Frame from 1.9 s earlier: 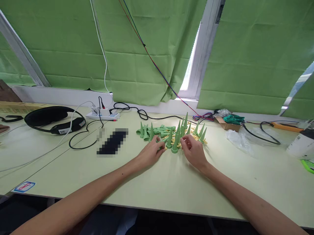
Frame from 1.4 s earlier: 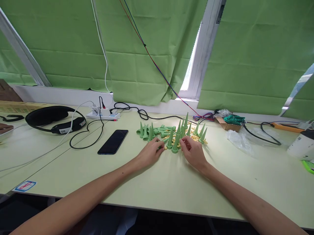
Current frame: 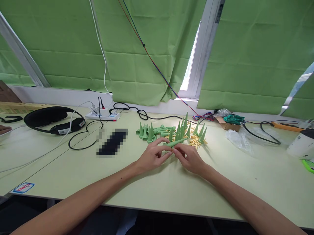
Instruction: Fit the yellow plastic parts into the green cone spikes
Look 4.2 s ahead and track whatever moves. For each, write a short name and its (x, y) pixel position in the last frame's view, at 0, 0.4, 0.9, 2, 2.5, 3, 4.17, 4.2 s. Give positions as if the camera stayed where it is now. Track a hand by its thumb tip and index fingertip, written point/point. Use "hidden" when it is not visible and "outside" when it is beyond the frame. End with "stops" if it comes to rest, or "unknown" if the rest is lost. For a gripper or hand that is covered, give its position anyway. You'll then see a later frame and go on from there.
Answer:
green cone spike: (175, 143) (175, 142) (166, 148) (170, 153) (168, 148) stops
small yellow plastic valve: (173, 149) (174, 148) (179, 147) (178, 150) (179, 154) stops
left hand: (171, 153)/(173, 153) (171, 153)/(174, 152) (169, 151)/(170, 149) (172, 157)/(171, 156) (171, 155)/(164, 156) stops
right hand: (174, 150)/(174, 156) (176, 148)/(175, 153) (182, 149)/(185, 153) (179, 152)/(182, 152) (186, 143)/(187, 146) (191, 141)/(192, 137) (186, 140)/(190, 141) (186, 141)/(190, 141)

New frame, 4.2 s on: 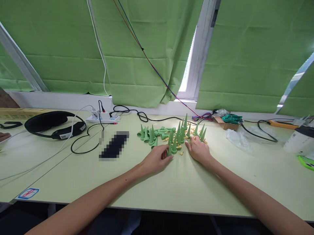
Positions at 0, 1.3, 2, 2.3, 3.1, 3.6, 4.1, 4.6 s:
left hand: (172, 156)/(165, 158) (172, 156)/(165, 158) (172, 156)/(165, 158) (172, 157)/(165, 158) (173, 157)/(166, 159) (174, 156)/(168, 157) (173, 148)/(167, 156) (174, 154)/(167, 159)
right hand: (186, 142)/(191, 142) (190, 141)/(193, 140) (188, 146)/(189, 142) (186, 148)/(186, 141) (186, 153)/(186, 144) (185, 155)/(184, 152) (185, 154)/(186, 153) (184, 153)/(187, 153)

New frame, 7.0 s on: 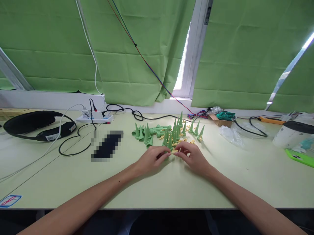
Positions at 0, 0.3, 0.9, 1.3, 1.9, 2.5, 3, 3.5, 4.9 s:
green cone spike: (163, 154) (163, 154) (164, 154) (165, 154) (168, 150) (168, 152) (169, 149) (169, 153) (171, 158)
left hand: (169, 154)/(171, 156) (169, 154)/(171, 156) (169, 154)/(170, 156) (167, 149)/(164, 144) (170, 156)/(169, 156) (170, 156)/(170, 155) (170, 156)/(169, 156) (170, 157)/(170, 155) (166, 157)/(171, 152)
right hand: (175, 152)/(176, 152) (174, 152)/(175, 153) (175, 152)/(174, 155) (176, 151)/(177, 155) (176, 151)/(177, 156) (175, 153)/(176, 157) (175, 153)/(176, 157) (174, 154)/(176, 158) (175, 149)/(180, 159)

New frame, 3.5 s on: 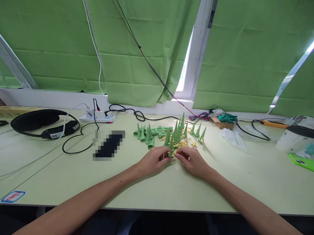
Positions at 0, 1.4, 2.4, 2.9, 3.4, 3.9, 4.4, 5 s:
small yellow plastic valve: (175, 153) (176, 152) (180, 149) (178, 151) stops
left hand: (172, 158)/(172, 156) (167, 158)/(172, 153) (169, 144)/(173, 166) (173, 149)/(171, 168) (174, 153)/(169, 163) (175, 157)/(170, 160) (174, 161)/(172, 162) (172, 160)/(175, 157)
right hand: (176, 155)/(178, 160) (177, 150)/(181, 160) (181, 149)/(181, 153) (180, 152)/(180, 154) (180, 152)/(180, 155) (178, 153)/(180, 157) (178, 153)/(181, 160) (177, 152)/(183, 162)

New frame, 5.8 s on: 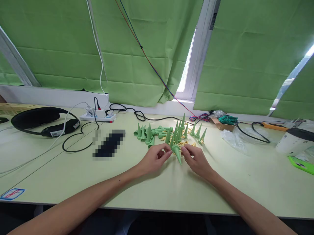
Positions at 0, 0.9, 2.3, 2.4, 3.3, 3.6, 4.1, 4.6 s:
green cone spike: (177, 153) (176, 160) (176, 158) (176, 158) (175, 155) stops
small yellow plastic valve: (181, 150) (179, 152) (178, 152) (178, 152) (179, 154) (179, 153) (177, 156) (177, 155)
left hand: (173, 152)/(170, 157) (177, 158)/(171, 157) (171, 161)/(177, 155) (170, 160)/(177, 156) (171, 152)/(169, 156) (175, 152)/(170, 160) (177, 159)/(176, 159) (176, 162)/(169, 164)
right hand: (182, 147)/(186, 157) (180, 151)/(185, 160) (179, 152)/(186, 163) (178, 152)/(186, 163) (181, 151)/(185, 160) (180, 152)/(184, 160) (179, 154)/(184, 162) (178, 154)/(187, 162)

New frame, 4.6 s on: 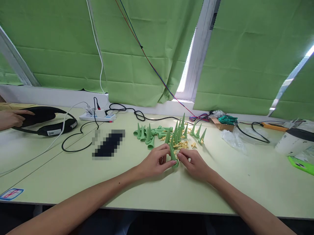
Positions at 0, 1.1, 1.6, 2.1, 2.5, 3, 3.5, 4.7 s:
left hand: (176, 162)/(169, 164) (172, 164)/(178, 161) (172, 157)/(170, 155) (172, 149)/(171, 160) (176, 155)/(170, 162) (177, 156)/(170, 158) (175, 158)/(174, 154) (170, 161)/(176, 155)
right hand: (178, 154)/(187, 162) (178, 155)/(188, 162) (182, 148)/(188, 160) (182, 149)/(187, 159) (180, 152)/(185, 161) stops

